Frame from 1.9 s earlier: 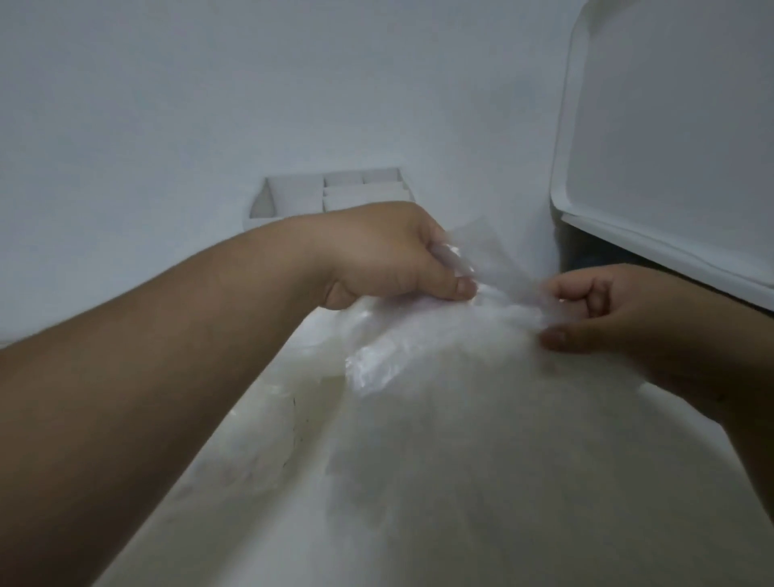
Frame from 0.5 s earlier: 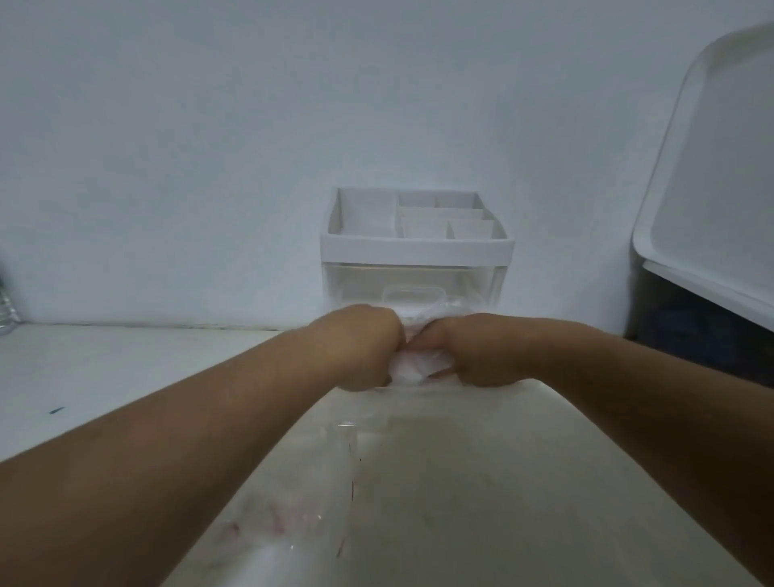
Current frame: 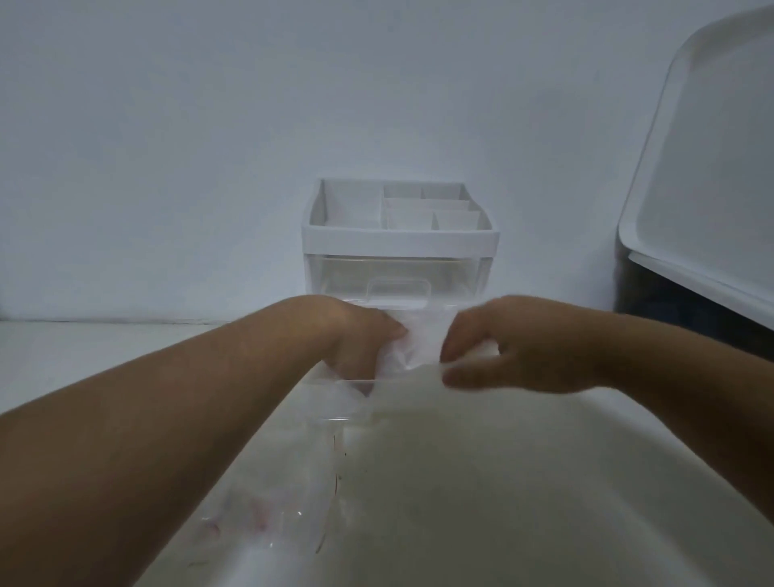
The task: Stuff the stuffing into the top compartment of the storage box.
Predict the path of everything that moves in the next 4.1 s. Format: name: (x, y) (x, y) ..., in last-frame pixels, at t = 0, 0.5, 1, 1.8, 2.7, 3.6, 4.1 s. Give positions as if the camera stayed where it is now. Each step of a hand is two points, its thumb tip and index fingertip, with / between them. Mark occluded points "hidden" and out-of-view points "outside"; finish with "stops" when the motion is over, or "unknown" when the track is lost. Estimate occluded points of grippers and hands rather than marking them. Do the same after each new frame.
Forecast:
thin translucent plastic stuffing: (411, 351) (422, 347) (393, 355) (401, 341) stops
clear zip bag with red markings: (272, 496) (272, 496) (272, 496) (272, 496) (284, 526) (319, 513) (332, 523)
bunch of crumpled white plastic stuffing: hidden hidden hidden (256, 470) (283, 511) (313, 503) (322, 512)
left hand: (383, 389)/(404, 344) (359, 390)/(403, 343) (353, 381)/(389, 333) (351, 360)/(388, 325) (241, 414)/(268, 437) (260, 460)/(263, 440) (252, 471)/(283, 469)
right hand: (441, 376)/(433, 364) (462, 313)/(435, 319) (415, 361)/(410, 358) (479, 386)/(444, 335) (330, 510)/(322, 498) (373, 507)/(382, 530) (402, 539)/(408, 554)

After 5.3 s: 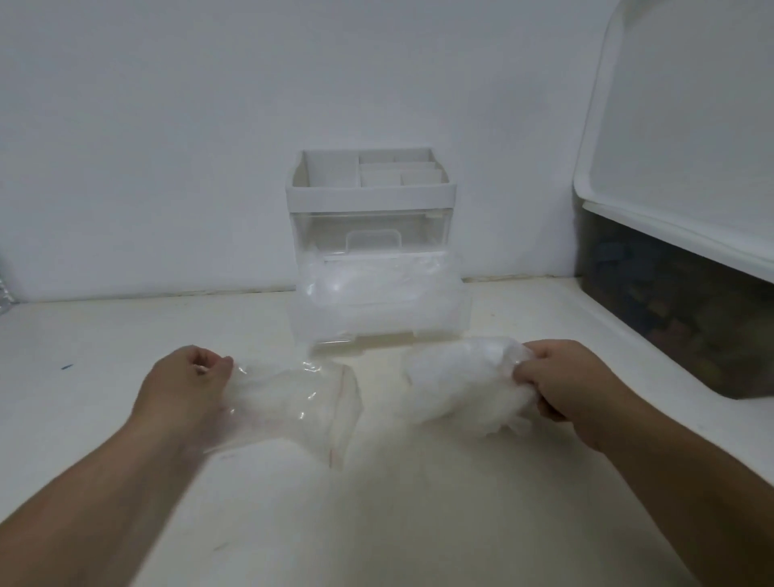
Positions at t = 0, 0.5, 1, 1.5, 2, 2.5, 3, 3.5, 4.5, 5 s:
clear zip bag with red markings: (284, 409) (311, 362) stops
bunch of crumpled white plastic stuffing: (469, 385) (482, 384) (482, 384) (482, 384) (482, 384) (482, 384) (482, 384) (482, 384) (495, 373) (517, 372)
clear plastic drawer: (381, 318) (381, 318) (386, 313) (380, 298) (378, 293) (375, 291) (375, 288) (376, 283) stops
left hand: (228, 359)/(226, 373) (384, 353)/(374, 276) (369, 319)/(360, 287) (354, 306)/(345, 289) (343, 280)/(336, 279) (339, 280)/(335, 273) (335, 279)/(331, 272) (329, 272)/(311, 252) (463, 358)/(461, 331) (455, 361)/(464, 362)
right hand: (521, 381)/(504, 383) (451, 334)/(429, 266) (409, 317)/(407, 299) (417, 301)/(406, 293) (432, 271)/(408, 262) (430, 284)/(404, 267) (433, 274)/(414, 270) (425, 259)/(449, 238) (554, 308)/(524, 297) unknown

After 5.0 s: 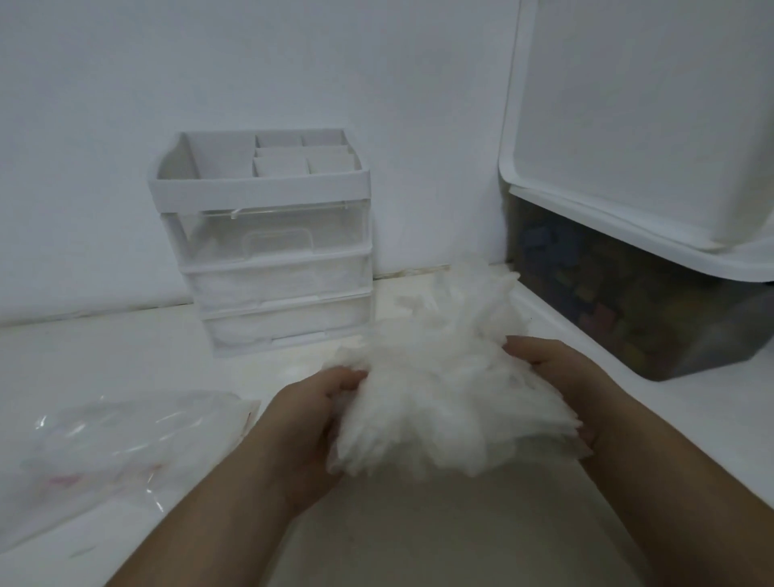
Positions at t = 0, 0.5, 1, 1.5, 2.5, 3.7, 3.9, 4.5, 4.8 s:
bunch of crumpled white plastic stuffing: (447, 387) (446, 404) (434, 406) (450, 422) (465, 461) (382, 342) (378, 340) (344, 334) (356, 344)
left hand: (377, 382)/(389, 380) (375, 401)/(381, 406) (355, 322)/(385, 404) (369, 354)/(376, 400) (476, 434)/(459, 373) (339, 317)/(367, 326) (324, 292)/(386, 320) (320, 289)/(386, 296) (332, 326)/(397, 299)

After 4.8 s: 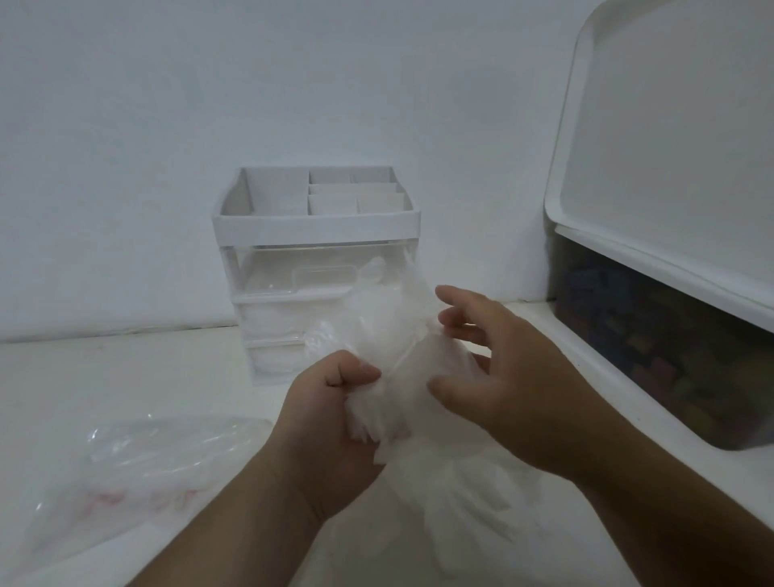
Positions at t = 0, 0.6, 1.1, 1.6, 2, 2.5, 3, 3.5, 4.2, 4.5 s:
bunch of crumpled white plastic stuffing: (411, 399) (462, 399) (465, 427) (451, 448) (443, 427) (441, 432) (439, 428) (447, 427) (440, 447) (431, 437)
left hand: (385, 376)/(449, 348) (383, 381)/(438, 369) (406, 356)/(353, 263) (384, 377)/(389, 379) (378, 386)/(377, 369) (394, 365)/(402, 377) (408, 356)/(410, 358) (373, 317)/(394, 327) (378, 290)/(387, 320) (390, 335)/(380, 321)
right hand: (413, 382)/(433, 280) (514, 340)/(493, 311) (495, 369)/(470, 345) (496, 322)/(463, 310) (473, 359)/(457, 350) (480, 382)/(458, 325) (457, 373)/(444, 360) (483, 392)/(459, 344) (470, 360)/(459, 359) (461, 359)/(461, 358)

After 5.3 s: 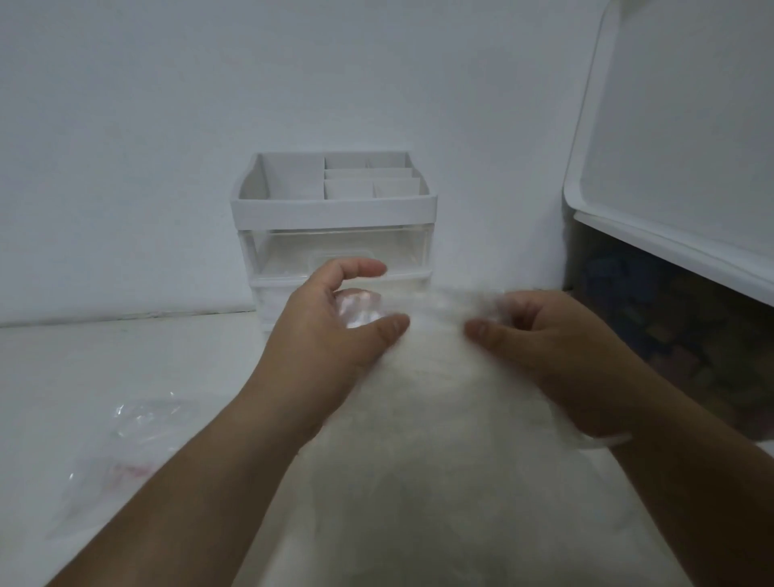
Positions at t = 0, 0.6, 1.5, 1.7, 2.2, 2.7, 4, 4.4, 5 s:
bunch of crumpled white plastic stuffing: (453, 430) (468, 402) hidden hidden hidden hidden (518, 431) stops
translucent plastic stuffing sheets: hidden hidden (522, 406) (539, 413) (561, 419) (561, 406) (336, 250) (351, 277) (354, 283)
clear plastic drawer: (339, 252) (339, 252) (344, 263) (342, 280) (338, 310) (344, 334) stops
left hand: (413, 318)/(388, 268) (408, 383)/(423, 349) (353, 221)/(352, 251) (357, 244)/(356, 274) (365, 281)/(366, 322) (620, 324)/(576, 244) (282, 263)/(274, 260) (290, 209)/(294, 187) (304, 337)/(334, 262)
right hand: (463, 318)/(464, 341) (518, 305)/(516, 325) (540, 306)/(544, 325) (553, 312)/(551, 326) (569, 322)/(572, 340) (572, 300)/(577, 315) (369, 296)/(342, 264) (357, 305)/(325, 279) (406, 290)/(402, 291)

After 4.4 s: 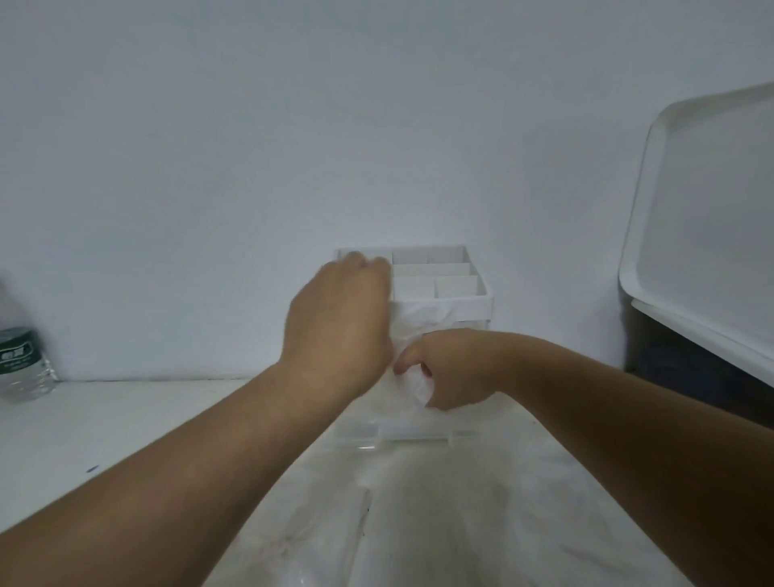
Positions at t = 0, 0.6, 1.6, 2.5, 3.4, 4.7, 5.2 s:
bunch of crumpled white plastic stuffing: (568, 514) (568, 514) (568, 514) (568, 514) (568, 514) (582, 570) (587, 576)
clear plastic drawer: (405, 418) (405, 418) (393, 393) (412, 399) (394, 388) stops
left hand: (374, 320)/(378, 303) (376, 425)/(400, 351) (334, 303)/(355, 311) (385, 391)/(356, 388) outside outside outside
right hand: (422, 397)/(393, 367) (466, 384)/(462, 382) (436, 394)/(439, 402) (457, 400)/(440, 328) outside outside outside

